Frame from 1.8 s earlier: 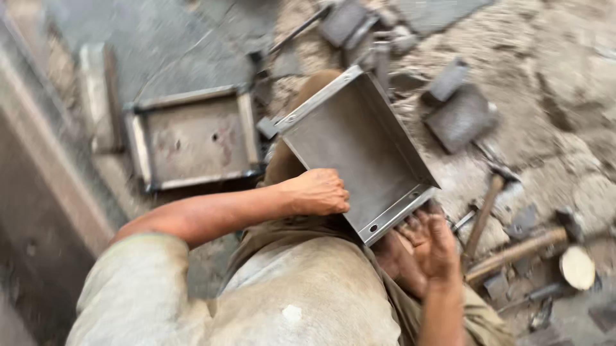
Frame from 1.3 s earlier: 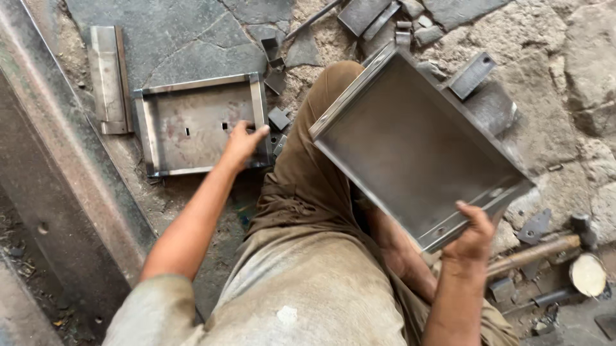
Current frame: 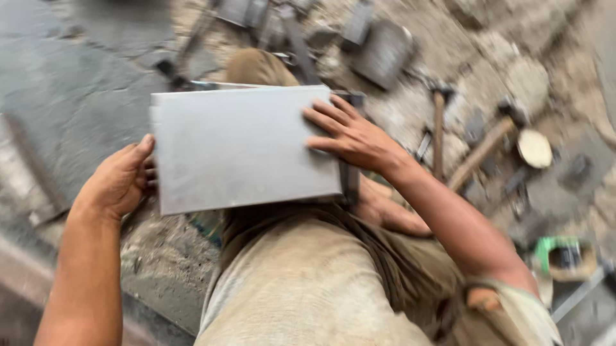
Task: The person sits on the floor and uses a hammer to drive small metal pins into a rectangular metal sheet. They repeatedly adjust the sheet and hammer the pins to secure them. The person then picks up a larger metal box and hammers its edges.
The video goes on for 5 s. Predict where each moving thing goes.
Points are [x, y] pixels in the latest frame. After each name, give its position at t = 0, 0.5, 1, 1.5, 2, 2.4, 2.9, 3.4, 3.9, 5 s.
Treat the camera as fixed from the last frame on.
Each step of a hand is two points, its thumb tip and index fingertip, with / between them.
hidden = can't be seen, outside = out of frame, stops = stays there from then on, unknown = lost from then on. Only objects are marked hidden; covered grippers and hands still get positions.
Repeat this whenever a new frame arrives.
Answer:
folded sheet metal box: [245, 147] [184, 152] [252, 161] [293, 175] [335, 117] [397, 32] [408, 54] [408, 70] [412, 68] [412, 64]
welded metal tray with two square holes: [348, 149] [312, 149] [279, 99] [279, 113] [267, 143] stops
small ball-peen hammer: [439, 130] [439, 130] [439, 130] [439, 130] [439, 130] [434, 120] [517, 100] [486, 71] [476, 90] [494, 150]
left hand: [150, 134]/[168, 144] [84, 132]/[97, 134] [167, 147]/[186, 149] [180, 172]/[201, 172] unknown
right hand: [325, 145]/[302, 141] [356, 130]/[345, 121] [340, 172]/[363, 134] [354, 174]/[369, 137] [339, 148]/[351, 125] [427, 155]/[437, 149] [509, 137]/[522, 126] [494, 99]/[493, 65] [487, 145]/[493, 111] [477, 194]/[501, 176]

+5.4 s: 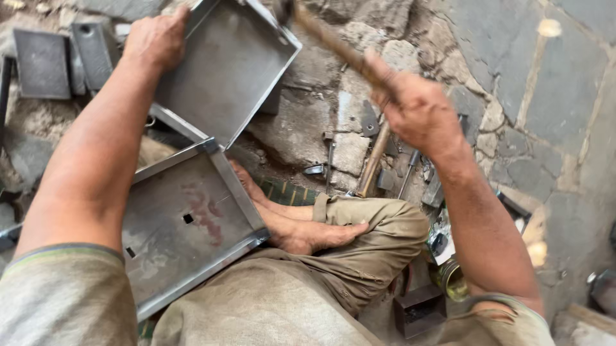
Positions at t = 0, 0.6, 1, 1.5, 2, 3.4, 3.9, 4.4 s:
folded sheet metal box: [223, 69] [218, 65] [215, 62] [212, 55] [230, 60] hidden hidden [281, 48]
small ball-peen hammer: [337, 46] [347, 69] [339, 80] [323, 65] [309, 97] [290, 114] [275, 114] [321, 129]
right hand: [374, 92]/[374, 55] [368, 110]/[372, 75] [334, 114]/[349, 87] [317, 111]/[335, 84] [323, 125]/[326, 102] [292, 137]/[295, 117] [285, 142]/[284, 119] [320, 161]/[328, 136]

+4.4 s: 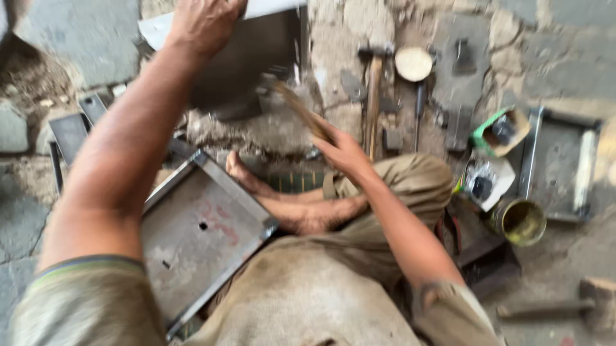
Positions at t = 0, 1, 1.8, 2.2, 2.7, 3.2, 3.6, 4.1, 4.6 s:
folded sheet metal box: [241, 53] [217, 68] [232, 72] [222, 66] [225, 65] [221, 76] [212, 80] [216, 80] [226, 74]
small ball-peen hammer: [300, 111] outside [276, 33] [325, 123] [273, 91] [333, 124] [303, 106] [325, 84] [323, 133]
left hand: [229, 2]/[239, 6] [254, 86]/[244, 55] [265, 90]/[254, 58] [220, 129]/[220, 117] [242, 110]/[235, 117] [270, 116]/[249, 75] [265, 128]/[241, 64] [266, 124]/[240, 60] [44, 195]/[26, 183]
right hand: [316, 142]/[317, 116] [315, 23]/outside [331, 73]/[316, 33] [346, 154]/[349, 128] [311, 110]/[288, 87] [335, 143]/[345, 124] [308, 128]/[316, 107] [319, 105]/[327, 85] [258, 144]/[252, 121]

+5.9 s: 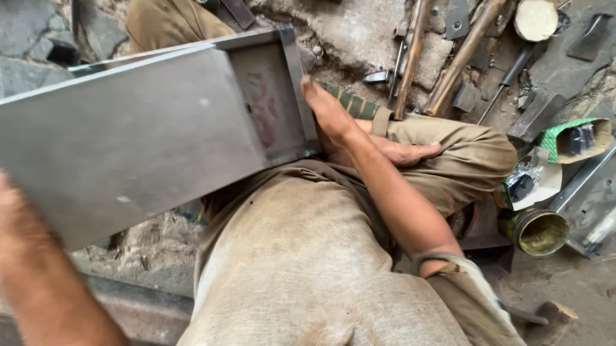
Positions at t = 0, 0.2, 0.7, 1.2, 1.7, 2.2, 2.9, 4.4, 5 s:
folded sheet metal box: [125, 144] [99, 153] [103, 154] [115, 157] [120, 167] outside outside outside outside
welded metal tray with two square holes: [260, 101] [230, 103] [238, 107] [245, 104] [205, 122] stops
small ball-peen hammer: [412, 56] [412, 56] [412, 56] [412, 56] [412, 56] [412, 56] [408, 54] outside [430, 24]
left hand: [5, 156]/[31, 152] outside [8, 182]/[20, 174] [41, 171]/[28, 160] [20, 172]/outside outside outside outside outside
right hand: [305, 84]/[297, 61] [263, 62]/[269, 41] [275, 76]/[277, 48] [276, 78]/[278, 52] [269, 129]/[267, 59] outside [385, 78]/[418, 61] [436, 56]/[469, 20] [412, 56]/[452, 13]

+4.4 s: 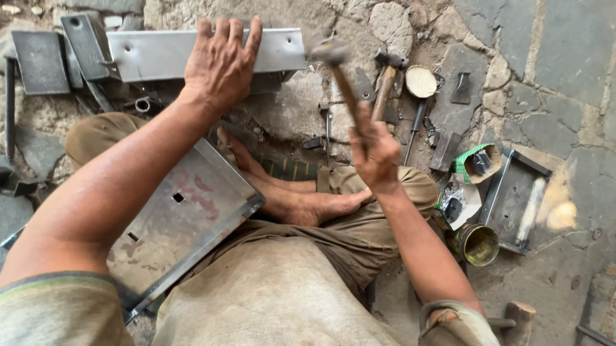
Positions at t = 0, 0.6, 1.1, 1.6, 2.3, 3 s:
folded sheet metal box: [202, 58] [199, 49] [62, 235] [137, 214] [49, 266] [143, 217]
welded metal tray with two square holes: [159, 216] [159, 216] [226, 187] [231, 153] [189, 182] [221, 173]
small ball-peen hammer: [346, 94] [343, 103] [344, 125] stops
left hand: [238, 57]/[252, 14] [238, 59]/outside [158, 260]/[117, 237] [151, 244]/[140, 229] outside [62, 262]/[84, 245]
right hand: [353, 127]/[367, 104] [338, 122]/[359, 88] [224, 154]/[223, 148] [242, 154]/[235, 154] [223, 160]/[219, 140] [250, 166]/[231, 144]

